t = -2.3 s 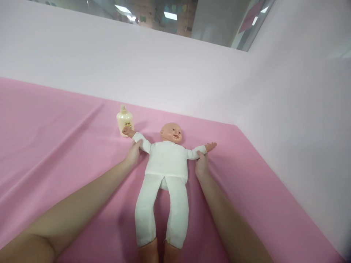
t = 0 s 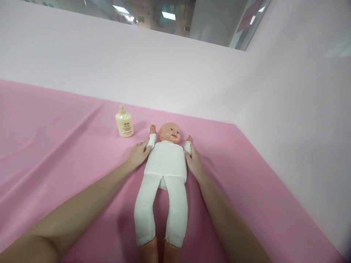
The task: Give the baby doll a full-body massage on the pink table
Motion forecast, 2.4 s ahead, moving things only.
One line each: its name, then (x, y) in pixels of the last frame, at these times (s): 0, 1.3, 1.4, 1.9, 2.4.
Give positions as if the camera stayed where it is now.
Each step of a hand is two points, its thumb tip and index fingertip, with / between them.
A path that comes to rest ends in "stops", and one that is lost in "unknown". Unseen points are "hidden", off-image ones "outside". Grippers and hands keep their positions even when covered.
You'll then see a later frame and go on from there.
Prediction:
left hand: (150, 145)/(151, 140) (159, 162)/(157, 155) (159, 161)/(157, 154) (153, 147)/(146, 133) (151, 147)/(146, 132)
right hand: (186, 151)/(189, 142) (181, 160)/(181, 159) (179, 160)/(180, 155) (186, 152)/(194, 140) (185, 152)/(194, 141)

